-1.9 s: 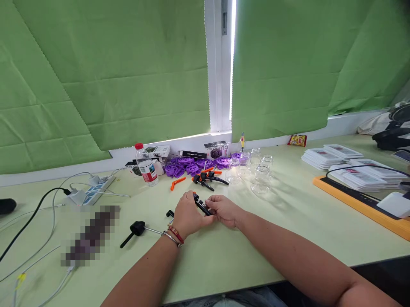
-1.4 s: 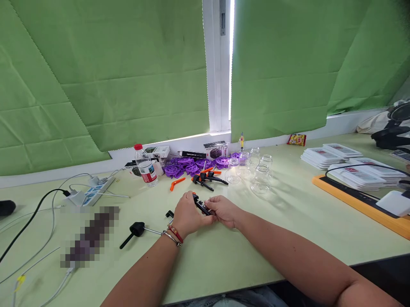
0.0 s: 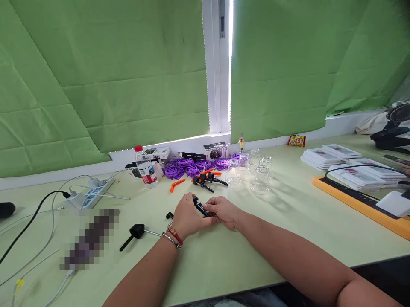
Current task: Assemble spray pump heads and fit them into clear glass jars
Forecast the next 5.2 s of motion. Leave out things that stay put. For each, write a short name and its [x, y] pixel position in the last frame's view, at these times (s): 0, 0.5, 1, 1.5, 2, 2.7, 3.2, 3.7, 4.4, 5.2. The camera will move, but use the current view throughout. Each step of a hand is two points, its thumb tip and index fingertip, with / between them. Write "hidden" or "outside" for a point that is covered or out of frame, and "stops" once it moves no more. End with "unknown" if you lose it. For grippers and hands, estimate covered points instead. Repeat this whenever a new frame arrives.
black spray pump head with orange trigger and metal tube: [201, 207] [200, 207] [199, 206] [200, 206] [199, 207] [199, 208] [192, 201] [186, 193] [187, 204] [189, 211]
left hand: [213, 218]/[197, 201] [212, 219]/[198, 202] [208, 215]/[197, 196] [211, 216]/[197, 198] [213, 217]/[197, 199] [213, 219]/[196, 201] [205, 216]/[192, 198] [193, 195]/[188, 187] [187, 190]/[193, 193] [196, 203]/[194, 204]
right hand: [202, 205]/[207, 208] [201, 206]/[205, 211] [202, 202]/[204, 208] [202, 206]/[205, 207] [200, 205]/[205, 209] [205, 209]/[208, 212] [202, 213]/[203, 215] [206, 202]/[207, 205] [210, 202]/[212, 207] [207, 207]/[209, 212]

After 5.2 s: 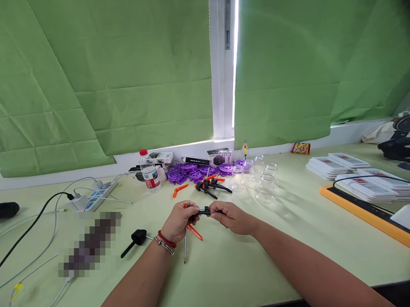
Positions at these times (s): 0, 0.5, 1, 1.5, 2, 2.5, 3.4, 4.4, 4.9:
left hand: [200, 209]/[198, 210] [203, 210]/[200, 212] [202, 211]/[200, 212] [203, 210]/[200, 212] [202, 211]/[200, 211] [205, 207]/[201, 211] [216, 217]/[206, 212] [213, 215]/[205, 213] [210, 215]/[202, 212]
right hand: [213, 214]/[214, 219] [213, 216]/[215, 221] [215, 216]/[215, 221] [213, 217]/[214, 220] [213, 216]/[215, 219] [211, 216]/[214, 221] [211, 208]/[207, 211] [211, 206]/[207, 211] [209, 208]/[210, 215]

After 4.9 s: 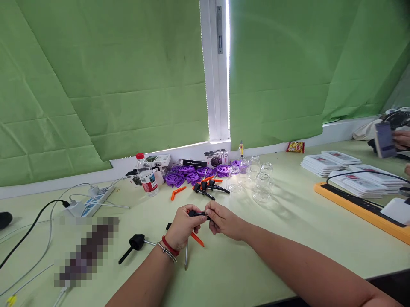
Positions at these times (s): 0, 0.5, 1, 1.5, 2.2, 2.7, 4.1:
black spray pump head with orange trigger and metal tube: [194, 217] [192, 221] [192, 217] [194, 212] [202, 209] [206, 212] [208, 213]
left hand: [208, 217]/[200, 214] [197, 206]/[200, 207] [188, 198]/[192, 206] [193, 199]/[195, 205] [217, 220]/[198, 195] [217, 221]/[207, 201] [223, 230]/[212, 212]
right hand: [207, 210]/[207, 217] [205, 218]/[208, 224] [204, 219]/[205, 223] [206, 212]/[206, 218] [211, 200]/[206, 203] [212, 201]/[208, 204] [210, 203]/[205, 202]

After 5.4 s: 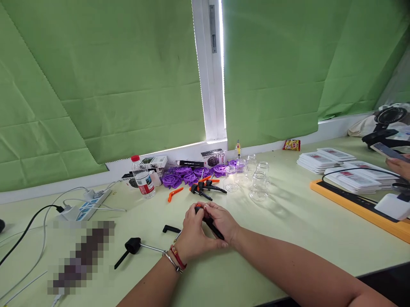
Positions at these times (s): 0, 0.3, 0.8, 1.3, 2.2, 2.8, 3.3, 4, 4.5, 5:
black spray pump head with orange trigger and metal tube: [206, 217] [205, 216] [191, 209] [195, 213] [199, 219] stops
left hand: [223, 244]/[213, 211] [225, 242]/[215, 211] [174, 217]/[190, 210] [167, 203]/[192, 209] [182, 207]/[201, 210] [185, 202]/[203, 214] [185, 207]/[202, 211] [198, 224]/[204, 211] [199, 230]/[208, 215] [204, 239]/[205, 215]
right hand: [205, 205]/[202, 206] [205, 204]/[203, 206] [208, 201]/[214, 204] [209, 202]/[208, 198] [203, 213]/[194, 207] [200, 218]/[191, 214] [203, 218]/[203, 224] [204, 217]/[200, 222] [207, 218]/[204, 224] [207, 218]/[204, 224]

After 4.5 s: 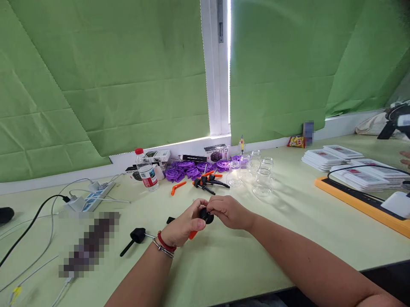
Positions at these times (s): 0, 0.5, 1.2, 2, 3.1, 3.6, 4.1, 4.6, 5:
black spray pump head with orange trigger and metal tube: [205, 215] [202, 214] [205, 212] [205, 213] [202, 211] [199, 207] [204, 221] [206, 229] [207, 230]
left hand: [205, 222]/[212, 208] [210, 231]/[210, 209] [221, 237]/[211, 209] [222, 234]/[211, 209] [220, 227]/[208, 204] [217, 222]/[201, 203] [207, 211]/[205, 210] [212, 212]/[210, 218] [211, 213]/[210, 218]
right hand: [211, 211]/[209, 216] [211, 211]/[209, 217] [211, 212]/[207, 216] [214, 210]/[210, 217] [211, 211]/[208, 214] [213, 203]/[211, 202] [213, 213]/[209, 215] [210, 219]/[210, 222] [209, 223]/[211, 225]

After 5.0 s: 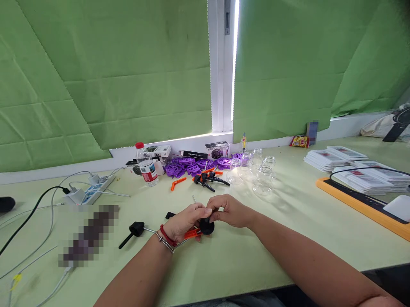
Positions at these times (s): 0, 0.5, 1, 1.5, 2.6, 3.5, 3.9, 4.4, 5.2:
right hand: [208, 220]/[210, 221] [209, 221]/[209, 219] [210, 223]/[209, 219] [209, 225]/[208, 219] [209, 228]/[207, 221] [207, 233]/[208, 223] [207, 232]/[206, 223] [207, 234]/[209, 224] [209, 219]/[204, 222]

